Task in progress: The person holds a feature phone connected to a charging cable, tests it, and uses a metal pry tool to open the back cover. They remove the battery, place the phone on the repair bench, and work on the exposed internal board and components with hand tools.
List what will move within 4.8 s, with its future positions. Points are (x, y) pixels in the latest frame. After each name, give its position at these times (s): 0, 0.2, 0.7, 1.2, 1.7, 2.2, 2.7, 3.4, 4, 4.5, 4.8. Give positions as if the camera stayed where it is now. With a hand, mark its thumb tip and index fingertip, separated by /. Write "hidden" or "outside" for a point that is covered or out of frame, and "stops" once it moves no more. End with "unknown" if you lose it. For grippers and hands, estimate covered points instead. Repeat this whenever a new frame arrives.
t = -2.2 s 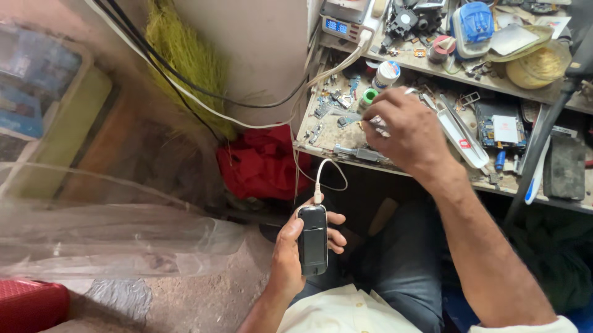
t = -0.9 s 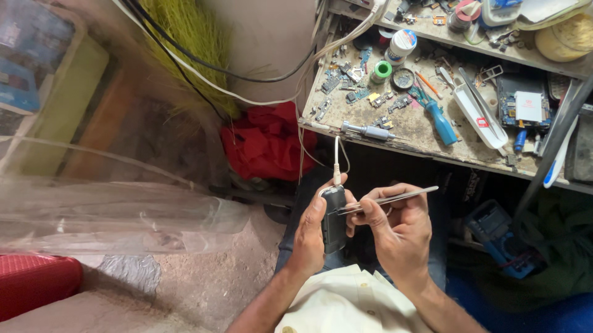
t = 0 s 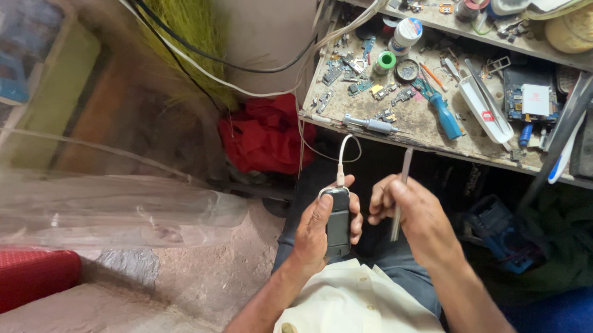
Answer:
black feature phone: (336, 222) (334, 218) (332, 216) (333, 214) (335, 218) (329, 221) (325, 222) (325, 222) (328, 216) stops
white charging cable: (349, 136) (344, 135) (342, 135) (341, 133) (347, 136) (348, 138) (346, 139) (344, 139) (330, 135) stops
metal tweezers (pry tool): (402, 193) (352, 219) (473, 122) (360, 218) (338, 227) (422, 171) (502, 117) (534, 94) (383, 202) (374, 204) (390, 201)
black phone battery: (337, 228) (336, 227) (422, 112) (412, 105) stops
red SIM card: (487, 116) (487, 116) (487, 116) (487, 116) (487, 116) (487, 116) (492, 111) (502, 110) (359, 210) (353, 212) (359, 204)
left hand: (324, 197)/(349, 179) (326, 196)/(341, 173) (313, 185)/(343, 169) (312, 184)/(340, 168) (316, 190)/(343, 176) (311, 190)/(340, 178) (308, 190)/(337, 180) (320, 196)/(337, 181) (350, 208)/(333, 176) (349, 209)/(330, 177) (345, 203)/(330, 176)
right hand: (390, 184)/(382, 197) (346, 229)/(350, 208) (431, 127)/(440, 124) (363, 215)/(353, 204) (350, 228)/(348, 212) (418, 107)/(421, 106) (497, 121)/(490, 109) (504, 112)/(496, 112) (366, 212)/(361, 205) (359, 218)/(356, 218) (365, 210)/(361, 204)

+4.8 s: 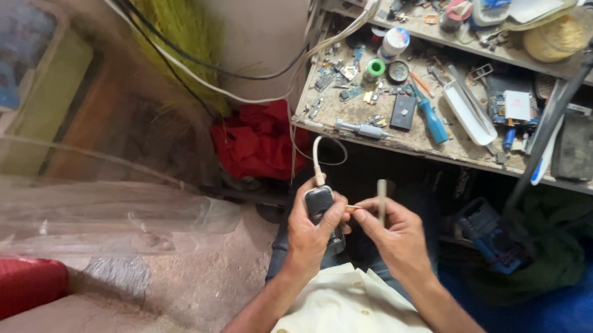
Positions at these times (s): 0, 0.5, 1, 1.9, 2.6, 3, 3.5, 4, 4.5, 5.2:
black feature phone: (324, 218) (325, 222) (326, 224) (329, 225) (312, 218) (311, 213) (310, 215) (310, 215) (309, 215) (303, 213)
metal tweezers (pry tool): (382, 203) (327, 262) (335, 256) (360, 223) (406, 109) (401, 113) (400, 133) (434, 109) (396, 117) (404, 89)
red SIM card: (352, 207) (320, 222) (320, 223) (325, 223) (305, 213) (305, 208) (304, 210) (303, 210) (302, 210) (296, 207)
left hand: (338, 206)/(324, 181) (301, 197)/(326, 176) (306, 200)/(330, 178) (310, 201)/(334, 182) (289, 190)/(317, 180) (291, 186)/(318, 176) (289, 185)/(316, 177) (289, 187)/(315, 179) (288, 185)/(315, 178) (285, 185)/(308, 189)
right hand: (358, 213)/(354, 207) (334, 246)/(323, 225) (342, 246)/(326, 229) (332, 231)/(350, 228) (399, 126)/(402, 102) (400, 127)/(400, 103) (410, 130)/(403, 121) (431, 110)/(422, 94) (398, 126)/(399, 101) (401, 113)/(401, 87)

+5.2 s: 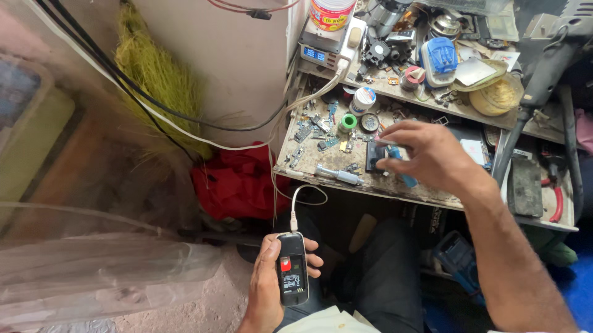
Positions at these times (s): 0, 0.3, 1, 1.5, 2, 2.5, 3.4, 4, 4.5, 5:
black feature phone: (292, 268) (294, 270) (307, 275) (314, 279) (310, 269) (303, 267) stops
white charging cable: (302, 186) (305, 187) (314, 195) (322, 199) (314, 198) (308, 198) (314, 192) stops
metal tweezers (pry tool): (380, 144) (374, 157) (428, 182) (341, 244) (353, 245) (352, 252) (399, 257) (396, 266) stops
black phone battery: (375, 156) (378, 161) (395, 195) (325, 272) (332, 269) (325, 263) (330, 271) stops
red SIM card: (285, 264) (288, 265) (301, 271) (308, 274) (306, 277) (300, 279) hidden hidden hidden hidden
left hand: (273, 240)/(296, 242) (274, 241)/(299, 241) (289, 256)/(312, 235) (294, 259)/(317, 241) (329, 272)/(333, 260) (326, 271)/(326, 261) (317, 276)/(327, 267) stops
right hand: (379, 166)/(377, 143) (376, 173)/(377, 150) (408, 185)/(388, 177) (333, 265)/(328, 257) (335, 251)/(332, 258) (333, 250)/(329, 262) (374, 268)/(382, 253) (368, 275)/(374, 263) stops

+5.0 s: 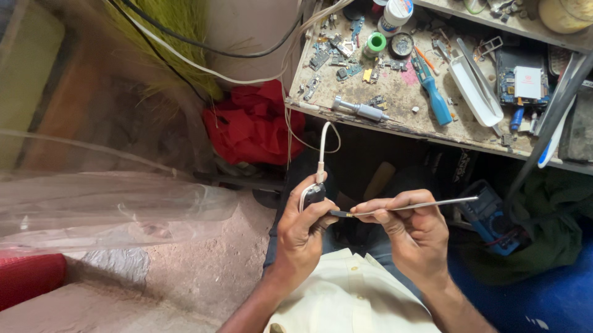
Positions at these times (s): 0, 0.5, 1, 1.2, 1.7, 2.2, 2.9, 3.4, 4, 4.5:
black feature phone: (313, 202) (316, 202) (312, 201) (311, 201) (313, 203) (314, 198) (315, 194) (315, 191) (313, 190) (311, 189)
white charging cable: (328, 123) (331, 123) (328, 122) (327, 122) (330, 124) (329, 126) (320, 122) (321, 120) (319, 118) (315, 116)
metal tweezers (pry tool): (415, 206) (415, 204) (410, 208) (410, 206) (409, 211) (425, 200) (342, 231) (340, 235) (338, 239) (339, 230)
black phone battery: (340, 214) (341, 214) (338, 214) (337, 213) (339, 215) (338, 209) (333, 206) stops
left hand: (331, 215)/(337, 207) (333, 216)/(339, 207) (327, 216)/(336, 205) (326, 216)/(334, 206) (329, 217)/(336, 208) (329, 213)/(334, 205) (331, 207)/(333, 200) (331, 205)/(334, 199) (327, 205)/(331, 201) (326, 204)/(330, 198)
right hand: (381, 212)/(391, 203) (380, 212)/(390, 202) (376, 215)/(385, 206) (374, 213)/(385, 204) (372, 217)/(383, 208) (387, 207)/(397, 195) (359, 249)/(351, 230) (357, 254)/(348, 233) (358, 255)/(347, 235) (361, 251)/(351, 230)

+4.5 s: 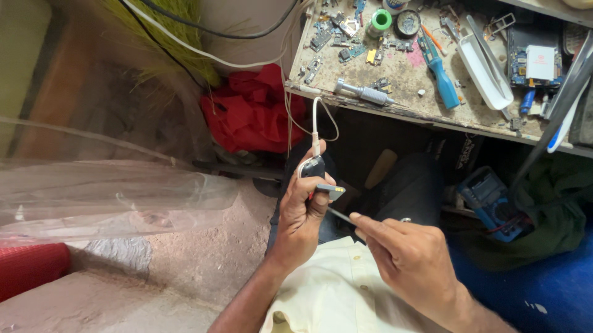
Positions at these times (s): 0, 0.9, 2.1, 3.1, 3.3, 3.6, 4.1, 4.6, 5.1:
black feature phone: (312, 175) (307, 174) (321, 195) (308, 196) (308, 194) (309, 196) (316, 197) (322, 196) (324, 199)
white charging cable: (317, 99) (311, 101) (343, 113) (334, 109) (334, 109) (335, 110) (343, 109) (352, 116) (358, 118)
metal tweezers (pry tool): (341, 216) (414, 72) (422, 75) stops
black phone battery: (331, 191) (334, 187) (322, 200) (310, 205) (309, 204) (311, 205) (318, 208) (329, 210) (331, 213)
left hand: (328, 190)/(332, 184) (327, 192)/(331, 183) (291, 177)/(318, 167) (302, 179)/(307, 168) (301, 177)/(306, 167) (303, 178)/(308, 169) (310, 182)/(314, 171) (324, 195)/(317, 174) (326, 199)/(320, 178)
right hand: (363, 238)/(353, 217) (400, 120)/(401, 105) (333, 193)/(328, 184) (429, 103)/(430, 92) (431, 98)/(431, 88) (436, 94)/(423, 90) (360, 182)/(360, 174) (344, 199)/(339, 190) (342, 208)/(344, 196)

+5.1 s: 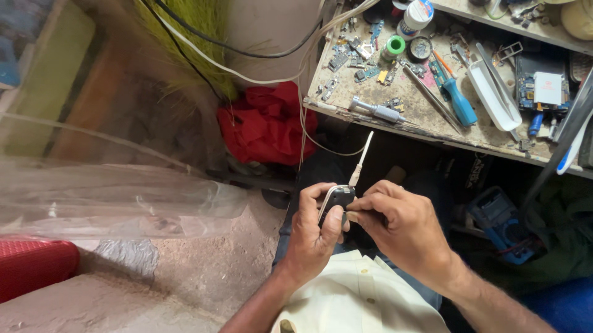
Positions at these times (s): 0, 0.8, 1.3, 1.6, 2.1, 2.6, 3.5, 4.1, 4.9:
black feature phone: (336, 209) (339, 211) (337, 210) (334, 209) (325, 213) (328, 217) (332, 209) (344, 211) (336, 227)
white charging cable: (372, 133) (376, 135) (373, 134) (368, 133) (363, 131) (364, 133) (360, 126) (362, 127) (343, 137)
black phone battery: (343, 222) (344, 224) (340, 226) (333, 222) (323, 217) (326, 220) (334, 218) (345, 220) (339, 236)
white phone back cover: (494, 95) (494, 95) (494, 95) (494, 95) (494, 95) (497, 96) (530, 80) (393, 204) (370, 229)
small white shim piece: hidden (347, 215) (343, 213) hidden hidden hidden hidden (351, 203) (344, 218)
left hand: (339, 209)/(334, 189) (339, 211)/(339, 195) (338, 208)/(337, 190) (343, 210)/(337, 192) (336, 203)/(332, 188) (339, 209)/(333, 193) (339, 201)/(339, 179) (340, 196)/(352, 180) (323, 220)/(337, 196)
right hand: (354, 218)/(356, 206) (357, 212)/(358, 202) (348, 218)/(347, 195) (347, 217)/(342, 193) (403, 211)/(394, 189) (497, 141)/(503, 125) (543, 108)/(541, 101) (396, 235)/(389, 220) (380, 248)/(372, 236)

